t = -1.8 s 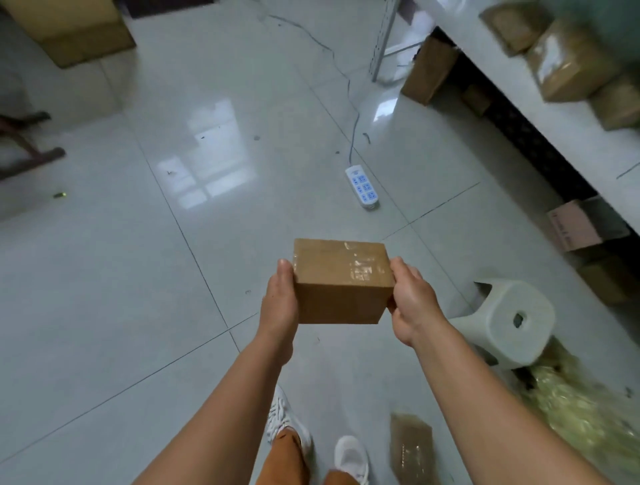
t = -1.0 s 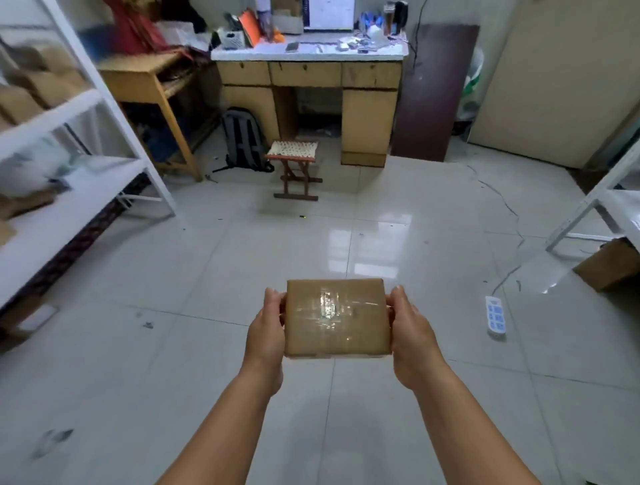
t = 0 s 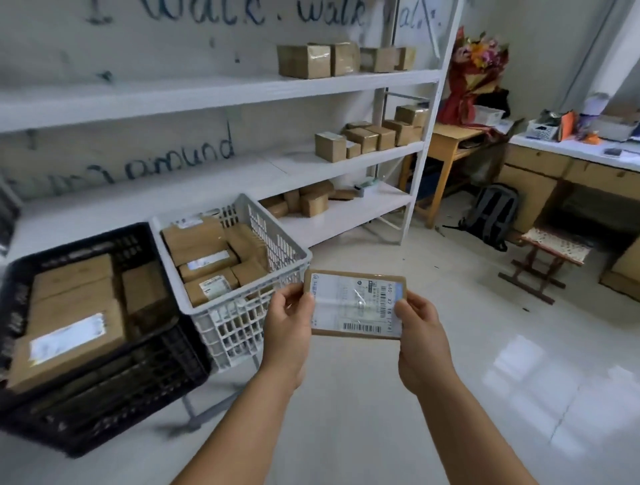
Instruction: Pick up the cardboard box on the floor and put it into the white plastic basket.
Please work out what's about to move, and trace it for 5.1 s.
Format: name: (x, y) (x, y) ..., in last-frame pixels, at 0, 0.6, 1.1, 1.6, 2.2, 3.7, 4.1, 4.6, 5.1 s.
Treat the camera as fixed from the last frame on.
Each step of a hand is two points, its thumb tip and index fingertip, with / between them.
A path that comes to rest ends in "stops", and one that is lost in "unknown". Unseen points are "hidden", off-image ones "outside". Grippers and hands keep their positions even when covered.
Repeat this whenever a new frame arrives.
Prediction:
small taped cardboard box with shipping label: (355, 305) (242, 256) (227, 218) (216, 236) (198, 247) (217, 263) (210, 266) (206, 260) (205, 267)
left hand: (312, 293)/(310, 283) (205, 256)/(200, 237) (202, 223)/(195, 222) (195, 243)/(185, 237) (192, 268)/(181, 244) (215, 271)/(202, 260) (210, 276)/(192, 263) (215, 257)/(197, 254) (246, 228)/(242, 230)
right hand: (395, 305)/(395, 293) (279, 252)/(269, 238) (252, 207)/(250, 209) (237, 235)/(236, 231) (221, 249)/(224, 243) (239, 265)/(236, 264) (234, 266)/(227, 266) (230, 248)/(231, 254) (270, 225)/(265, 233)

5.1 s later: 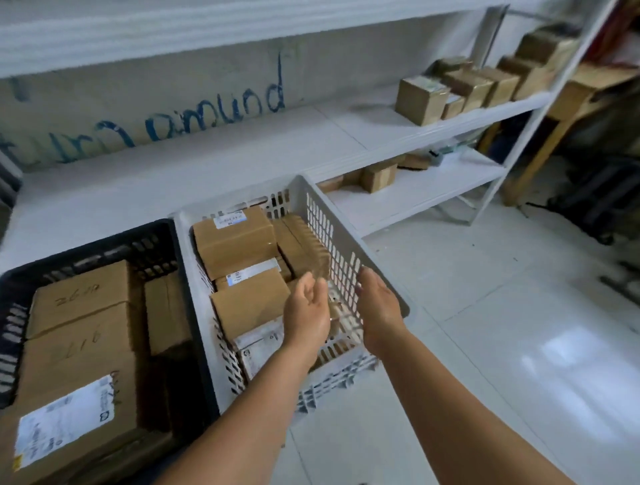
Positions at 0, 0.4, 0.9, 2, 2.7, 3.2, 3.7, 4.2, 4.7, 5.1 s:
left hand: (322, 275)/(311, 267) (443, 347)/(435, 330) outside outside outside outside outside unknown
right hand: (361, 270)/(346, 273) (490, 371)/(464, 374) outside unknown

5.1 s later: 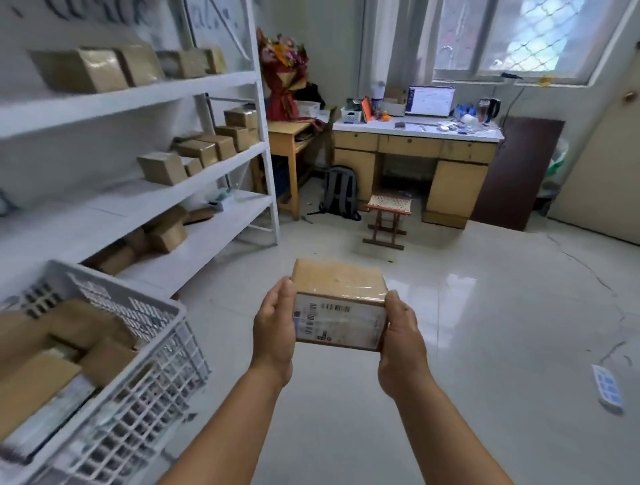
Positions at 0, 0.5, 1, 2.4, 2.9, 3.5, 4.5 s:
small taped cardboard box with shipping label: (32, 402) (32, 402) (32, 402) (32, 402) (31, 395) outside outside
small taped cardboard box with shipping label: (339, 304) (93, 307) (24, 326) (50, 297) stops
left hand: (287, 282)/(299, 279) outside/(24, 298) outside (52, 308)/(48, 296) (49, 390)/(27, 345) outside/(3, 340) (27, 379)/(10, 343)
right hand: (387, 291)/(378, 296) (129, 275)/(131, 282) (52, 311)/(46, 318) (51, 301)/(56, 312) (36, 357)/(56, 363) (22, 364)/(28, 358) (64, 343)/(68, 345)

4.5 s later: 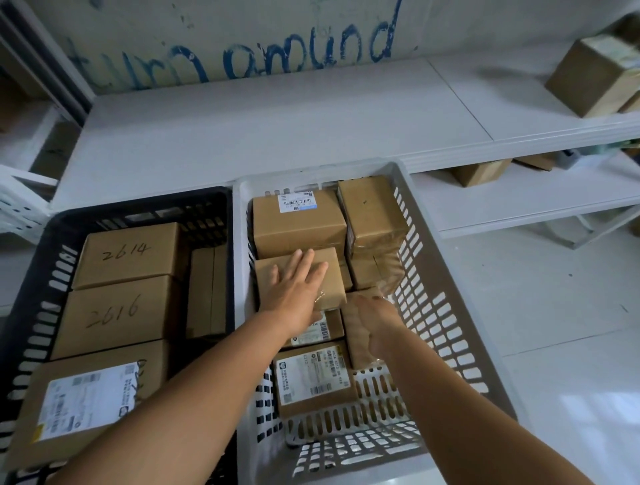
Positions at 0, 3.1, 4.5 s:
small taped cardboard box with shipping label: (300, 283) (303, 318) (303, 318)
left hand: (315, 309)/(324, 256) (343, 381)/(373, 345) (79, 443)/(112, 365)
right hand: (361, 304)/(360, 302) (385, 307)/(375, 322) (169, 369)/(153, 387)

